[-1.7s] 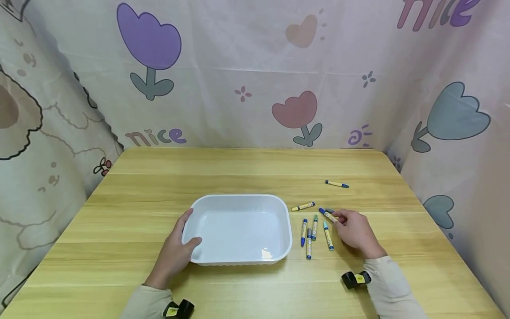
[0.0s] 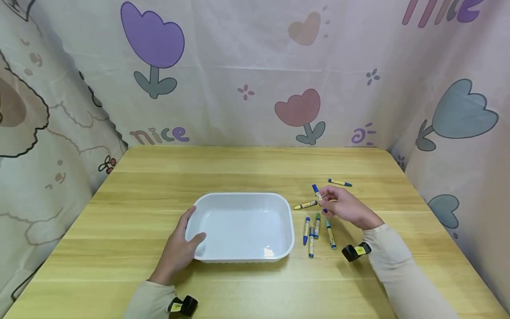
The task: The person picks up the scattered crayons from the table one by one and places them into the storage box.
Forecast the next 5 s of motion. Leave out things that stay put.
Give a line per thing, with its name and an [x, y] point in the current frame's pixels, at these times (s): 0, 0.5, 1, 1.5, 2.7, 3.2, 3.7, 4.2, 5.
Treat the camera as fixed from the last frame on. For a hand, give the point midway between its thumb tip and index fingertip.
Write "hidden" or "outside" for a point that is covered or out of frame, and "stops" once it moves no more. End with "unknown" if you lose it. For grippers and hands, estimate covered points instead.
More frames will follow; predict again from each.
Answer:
dark blue crayon: [320, 198] [305, 194] [290, 193] [276, 195] [251, 205] [245, 213] [242, 225] stops
right hand: [316, 201] [301, 196] [284, 197] [270, 198] [244, 208] [238, 217] [241, 216] [253, 201] [287, 182]

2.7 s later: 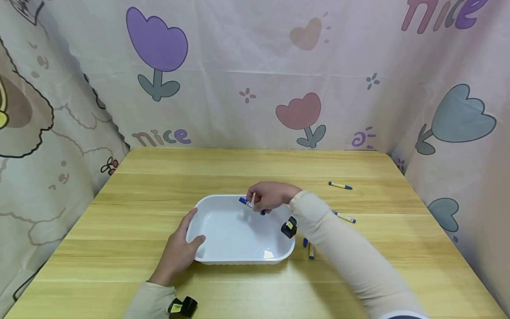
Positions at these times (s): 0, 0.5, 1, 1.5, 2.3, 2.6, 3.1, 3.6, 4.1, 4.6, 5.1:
dark blue crayon: [252, 206] [246, 215] [243, 226] stops
teal blue crayon: [340, 185] [340, 185] [340, 185] [340, 185] hidden hidden hidden [339, 185] [337, 185] [328, 189] [321, 188]
right hand: [245, 209] [239, 218] [243, 217] [255, 203] [288, 184] [301, 182] [327, 182] [338, 186] [334, 186] [324, 189] [314, 184]

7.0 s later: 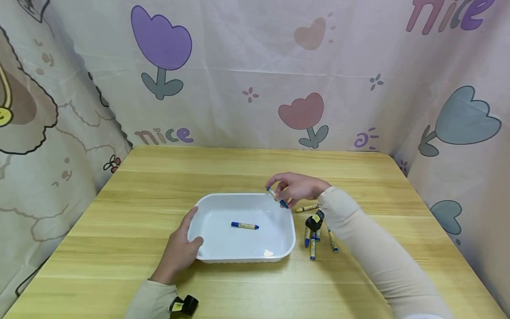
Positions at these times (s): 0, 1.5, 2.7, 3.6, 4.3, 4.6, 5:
teal blue crayon: [277, 198] [241, 228] stops
yellow crayon: [308, 208] [308, 208] [308, 208] [308, 208] [307, 208] [307, 202] [307, 196]
right hand: [265, 195] [235, 208] [276, 191] [301, 200] [304, 210] [303, 205] [298, 194]

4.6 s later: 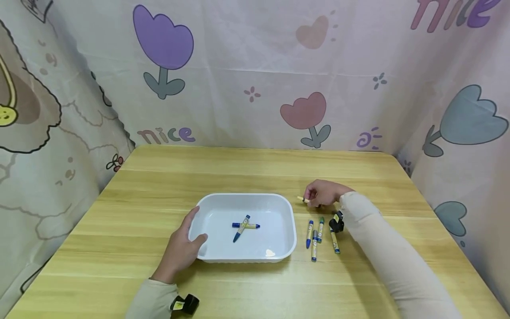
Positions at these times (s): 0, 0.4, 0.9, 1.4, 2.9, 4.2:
yellow crayon: [308, 202] [309, 196] [303, 191] [298, 187] [261, 195] [245, 215]
right hand: [305, 205] [299, 194] [293, 189] [288, 184] [249, 193] [241, 202]

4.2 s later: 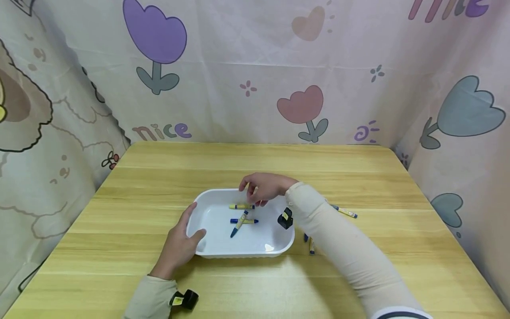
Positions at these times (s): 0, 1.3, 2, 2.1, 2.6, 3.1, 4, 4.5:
gray crayon: [345, 211] [345, 211] [345, 211] [345, 211] [343, 211] [343, 211] [326, 190] [316, 187]
right hand: [238, 199] [284, 185] [318, 197] [323, 200] [338, 212] [339, 214] [317, 187] [307, 183]

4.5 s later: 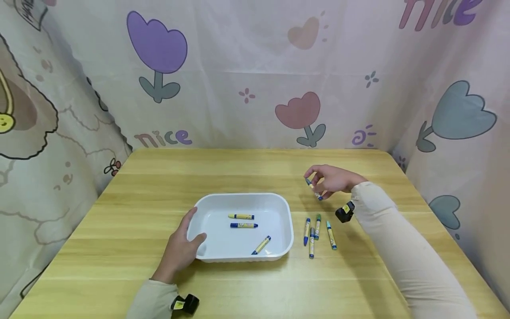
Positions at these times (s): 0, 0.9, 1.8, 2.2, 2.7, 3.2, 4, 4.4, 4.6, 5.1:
gray crayon: [314, 190] [296, 189] [273, 198] [265, 203] [259, 220] stops
right hand: [305, 186] [285, 186] [262, 196] [254, 202] [254, 200] [266, 194] [305, 208] [313, 222] [313, 224] [315, 219]

